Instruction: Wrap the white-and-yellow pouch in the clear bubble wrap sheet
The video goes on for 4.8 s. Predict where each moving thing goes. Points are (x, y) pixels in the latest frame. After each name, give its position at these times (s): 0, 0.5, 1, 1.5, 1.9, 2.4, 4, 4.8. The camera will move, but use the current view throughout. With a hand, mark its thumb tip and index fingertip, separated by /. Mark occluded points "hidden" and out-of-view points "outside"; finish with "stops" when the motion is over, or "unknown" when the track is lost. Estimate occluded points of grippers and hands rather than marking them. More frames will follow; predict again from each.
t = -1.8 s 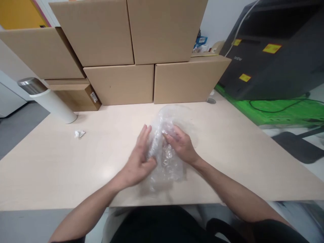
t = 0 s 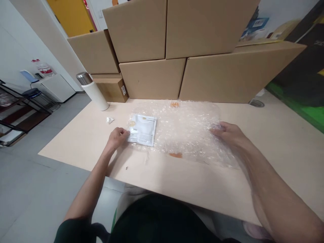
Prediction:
white-and-yellow pouch: (142, 130) (139, 131) (136, 130) (160, 126) (161, 132) (177, 130) (197, 164) (182, 143)
clear bubble wrap sheet: (175, 131) (173, 131) (171, 131) (179, 127) (179, 127) (188, 126) (185, 157) (181, 147)
left hand: (130, 133)/(127, 138) (126, 133)/(124, 137) (126, 130)/(124, 132) (162, 126)/(164, 128) (168, 137)/(167, 132) (167, 123)/(164, 115) (168, 141)/(182, 125) unknown

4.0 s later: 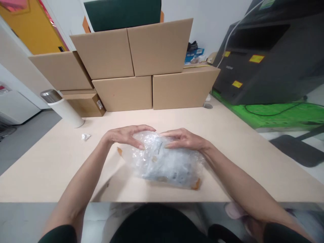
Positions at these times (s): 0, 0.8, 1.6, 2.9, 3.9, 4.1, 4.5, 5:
white-and-yellow pouch: (170, 164) (158, 148) (155, 144) (156, 144) (155, 142) (157, 144) (154, 144) (149, 148)
clear bubble wrap sheet: (162, 161) (160, 152) (156, 147) (158, 149) (158, 147) (158, 148) (156, 147) (150, 148)
right hand: (168, 147)/(157, 137) (162, 127)/(164, 124) (163, 126)/(170, 123) (163, 159)/(158, 130) (164, 152)/(161, 127) (168, 129)/(169, 135) (165, 134)/(169, 136) (165, 132)/(157, 133)

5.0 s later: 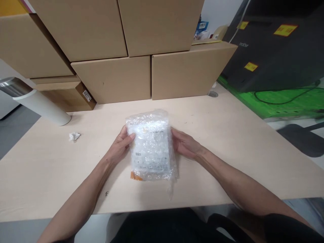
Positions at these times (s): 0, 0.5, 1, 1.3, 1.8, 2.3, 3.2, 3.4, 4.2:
white-and-yellow pouch: (150, 148) (152, 152) (156, 152) (144, 154) (136, 147) (141, 142) (113, 148) (111, 148) (107, 148)
clear bubble wrap sheet: (151, 146) (155, 149) (161, 152) (165, 146) (158, 136) (149, 134) (151, 135) (152, 135) (148, 134)
left hand: (136, 134)/(137, 123) (138, 136)/(131, 123) (166, 168)/(153, 132) (146, 159)/(136, 127) (142, 171)/(141, 152) (93, 167)/(71, 159) (98, 157)/(97, 163) (96, 158)/(94, 164) (95, 154)/(90, 154)
right hand: (170, 130)/(160, 131) (168, 135)/(161, 136) (163, 153)/(154, 131) (166, 146)/(160, 127) (174, 133)/(170, 122) (181, 130)/(178, 121) (179, 133)/(179, 125) (182, 125)/(183, 117) (107, 162)/(110, 153)

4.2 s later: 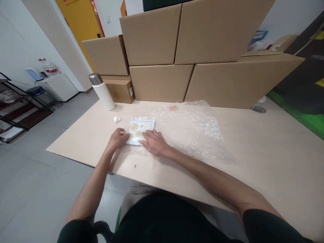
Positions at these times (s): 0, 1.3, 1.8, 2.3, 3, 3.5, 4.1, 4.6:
white-and-yellow pouch: (140, 132) (166, 132) (195, 124) (195, 126) (194, 138) (182, 132) (181, 134) (180, 134)
clear bubble wrap sheet: (176, 130) (184, 128) (198, 121) (198, 122) (199, 141) (185, 136) stops
left hand: (130, 134)/(126, 133) (157, 130)/(149, 125) (204, 137)/(204, 126) (207, 145)/(208, 135) (165, 117)/(185, 129) unknown
right hand: (140, 141)/(142, 136) (168, 130)/(170, 138) (211, 127)/(205, 125) (200, 121)/(205, 122) (210, 118)/(212, 126) (193, 123)/(191, 118) (188, 148)/(190, 123) (188, 147)/(191, 122)

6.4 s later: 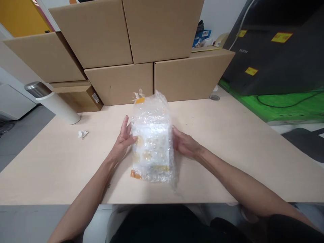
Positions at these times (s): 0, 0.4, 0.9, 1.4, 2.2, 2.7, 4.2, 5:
white-and-yellow pouch: (151, 148) (154, 147) (128, 139) (140, 144) (139, 146) (112, 150) (127, 144) (134, 144)
clear bubble wrap sheet: (153, 140) (155, 144) (152, 136) (160, 134) (149, 138) (151, 139) (147, 135) (154, 134)
left hand: (137, 135)/(127, 116) (167, 164)/(162, 133) (118, 146)/(110, 126) (142, 161)/(144, 151) (127, 154)/(125, 159) (96, 159)/(96, 166) (119, 144)/(128, 141) (120, 142)/(113, 135)

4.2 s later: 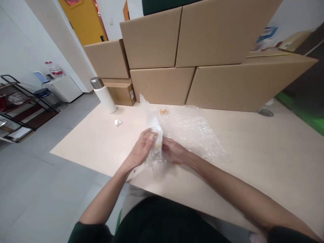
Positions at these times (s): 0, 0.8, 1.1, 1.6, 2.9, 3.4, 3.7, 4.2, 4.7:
white-and-yellow pouch: (157, 138) (163, 140) (190, 136) (195, 135) (184, 139) stops
clear bubble wrap sheet: (178, 135) (184, 135) (196, 132) (196, 131) (187, 144) stops
left hand: (154, 136)/(158, 136) (152, 135)/(144, 128) (192, 138)/(191, 128) (209, 153)/(209, 141) unknown
right hand: (156, 139)/(149, 140) (169, 138)/(172, 147) (194, 135)/(186, 138) (202, 128)/(204, 127) (194, 128)/(197, 122) (190, 145)/(191, 122) (192, 150)/(191, 122) (190, 149)/(194, 123) (193, 148)/(197, 125)

